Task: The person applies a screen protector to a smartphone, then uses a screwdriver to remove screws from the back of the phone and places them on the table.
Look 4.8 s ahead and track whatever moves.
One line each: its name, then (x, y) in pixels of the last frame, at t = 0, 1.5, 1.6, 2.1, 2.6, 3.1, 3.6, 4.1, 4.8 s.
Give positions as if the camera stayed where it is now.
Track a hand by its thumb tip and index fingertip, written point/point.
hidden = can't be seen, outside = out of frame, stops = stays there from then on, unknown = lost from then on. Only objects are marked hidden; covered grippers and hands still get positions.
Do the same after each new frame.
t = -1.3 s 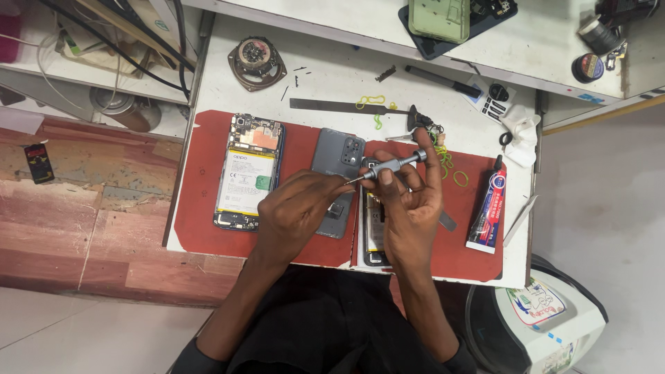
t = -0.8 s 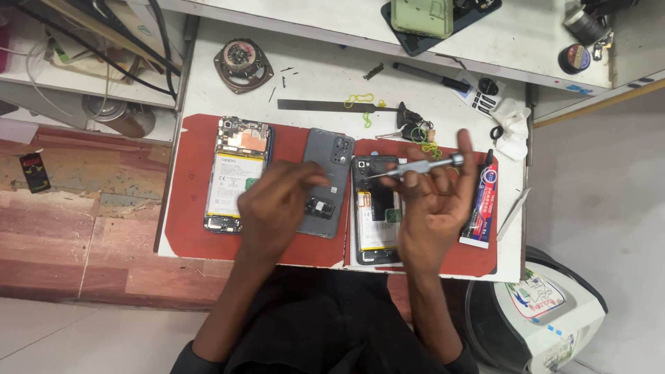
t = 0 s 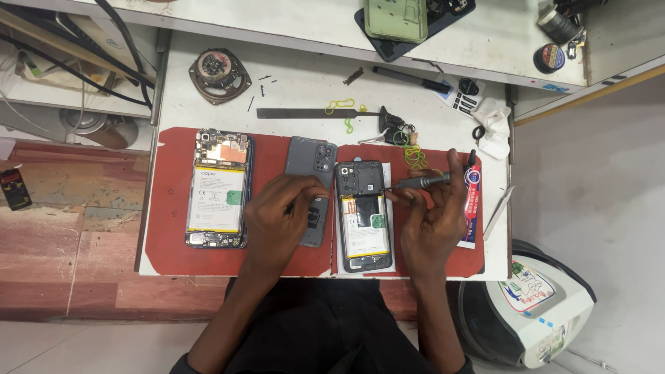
silver precision screwdriver: (418, 182) (425, 181) (421, 185) (422, 189) (426, 191) (421, 194) (407, 184) (405, 181) (400, 187)
left hand: (313, 184)/(318, 186) (348, 205)/(347, 206) (355, 211)/(355, 211) (365, 224)/(362, 222) (338, 200)/(337, 204) (336, 205)/(336, 206) (331, 202)/(336, 202) (332, 210)/(335, 210) (333, 227)/(332, 231)
right hand: (417, 187)/(453, 152) (416, 187)/(460, 156) (416, 189)/(455, 159) (416, 194)/(458, 166) (419, 195)/(465, 169) (414, 199)/(459, 172) (413, 197)/(415, 166) (408, 194)/(410, 160) (408, 197)/(406, 168)

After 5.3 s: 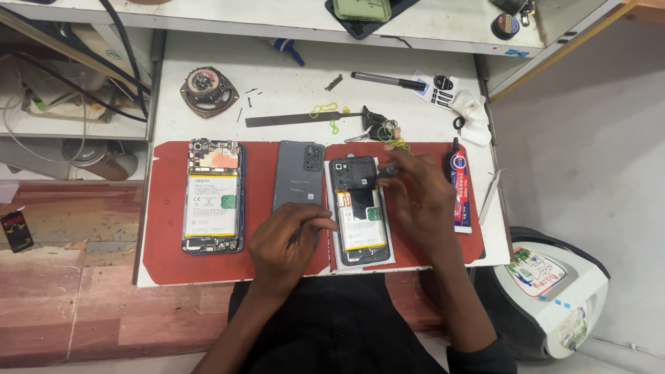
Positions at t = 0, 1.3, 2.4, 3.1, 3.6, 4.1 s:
silver precision screwdriver: (389, 171) (377, 204) (399, 215) (396, 176) stops
left hand: (322, 214)/(324, 217) (312, 213)/(315, 210) (322, 218)/(321, 212) (320, 212)/(321, 213) (331, 213)/(330, 214) (335, 214)/(331, 216)
right hand: (385, 181)/(390, 146) (368, 211)/(420, 169) (388, 219)/(449, 190) (387, 182)/(428, 147) (390, 182)/(431, 148) (386, 182)/(423, 147)

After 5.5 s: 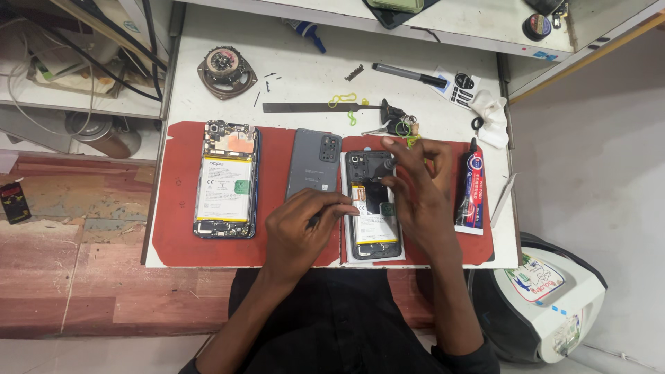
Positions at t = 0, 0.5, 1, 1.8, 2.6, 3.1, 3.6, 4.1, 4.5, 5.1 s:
silver precision screwdriver: (384, 167) (387, 166) (386, 167) (388, 188) (399, 163) (391, 164) (392, 164) (390, 164) (373, 169) (364, 171)
right hand: (387, 178)/(387, 140) (384, 176)/(394, 136) (390, 177)/(393, 137) (380, 195)/(427, 152) (390, 167)/(435, 129) (380, 171)/(421, 130) (381, 170)/(423, 129) (380, 169)/(422, 129) (370, 177)/(382, 140) (372, 174)/(361, 144)

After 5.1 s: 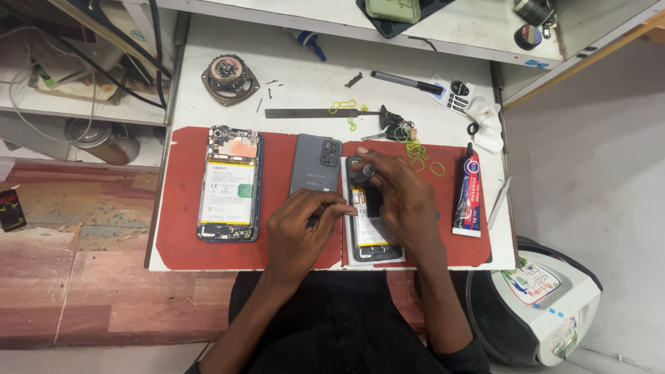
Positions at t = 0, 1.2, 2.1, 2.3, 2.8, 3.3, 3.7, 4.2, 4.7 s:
silver precision screwdriver: (365, 172) (362, 174) (370, 171) (365, 172) (374, 166) (392, 192) (392, 192) (402, 188) (390, 182)
right hand: (372, 176)/(363, 147) (375, 178)/(360, 154) (363, 181)/(371, 145) (371, 177)/(365, 144) (374, 172)/(393, 132) (384, 201)/(428, 155) (383, 200)/(426, 154) (397, 195)/(440, 148) (385, 190)/(422, 141)

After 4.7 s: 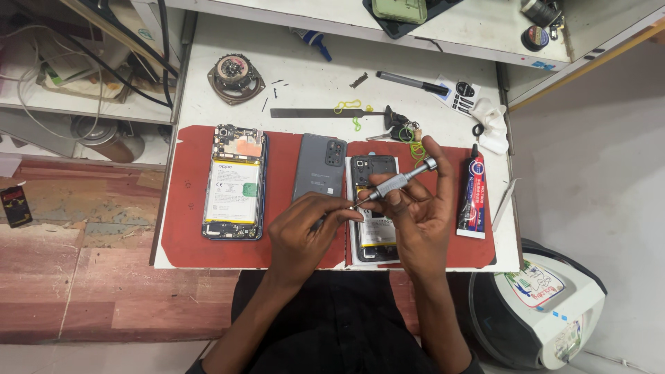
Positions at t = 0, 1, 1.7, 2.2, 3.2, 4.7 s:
silver precision screwdriver: (395, 183) (396, 151) (393, 152) (383, 154) (365, 154) (368, 155)
left hand: (353, 211)/(350, 206) (355, 206)/(346, 206) (350, 200)/(345, 175) (349, 200)/(344, 170) (361, 208)/(348, 191) (357, 209)/(348, 208)
right hand: (390, 191)/(427, 142) (386, 159)/(422, 120) (382, 161)/(420, 121) (376, 165)/(403, 123) (373, 163)/(360, 130) (369, 164)/(375, 127)

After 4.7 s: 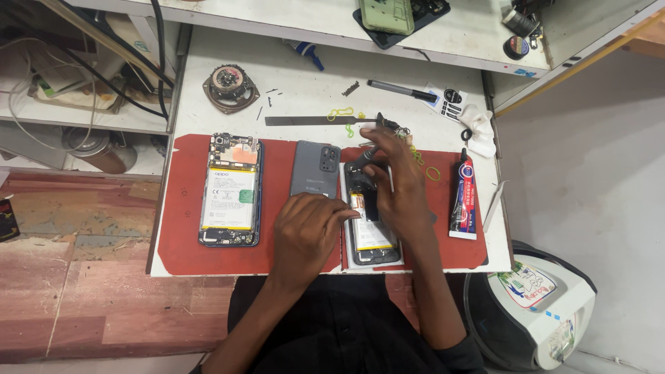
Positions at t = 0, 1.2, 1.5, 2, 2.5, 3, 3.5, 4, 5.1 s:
silver precision screwdriver: (363, 160) (387, 199) (385, 198) (387, 202) (403, 150) (399, 156) (385, 158) stops
left hand: (353, 212)/(344, 211) (340, 209)/(334, 207) (341, 210)/(335, 206) (342, 212)/(334, 207) (340, 209)/(337, 210) (340, 209)/(337, 211) (341, 209)/(336, 210) (343, 211)/(339, 211) (346, 214)/(341, 213)
right hand: (363, 169)/(368, 133) (381, 206)/(429, 167) (377, 207)/(424, 166) (381, 207)/(430, 170) (395, 156)/(432, 116) (393, 163)/(423, 123) (381, 167)/(389, 130) (388, 165)/(383, 132) (384, 170)/(383, 132)

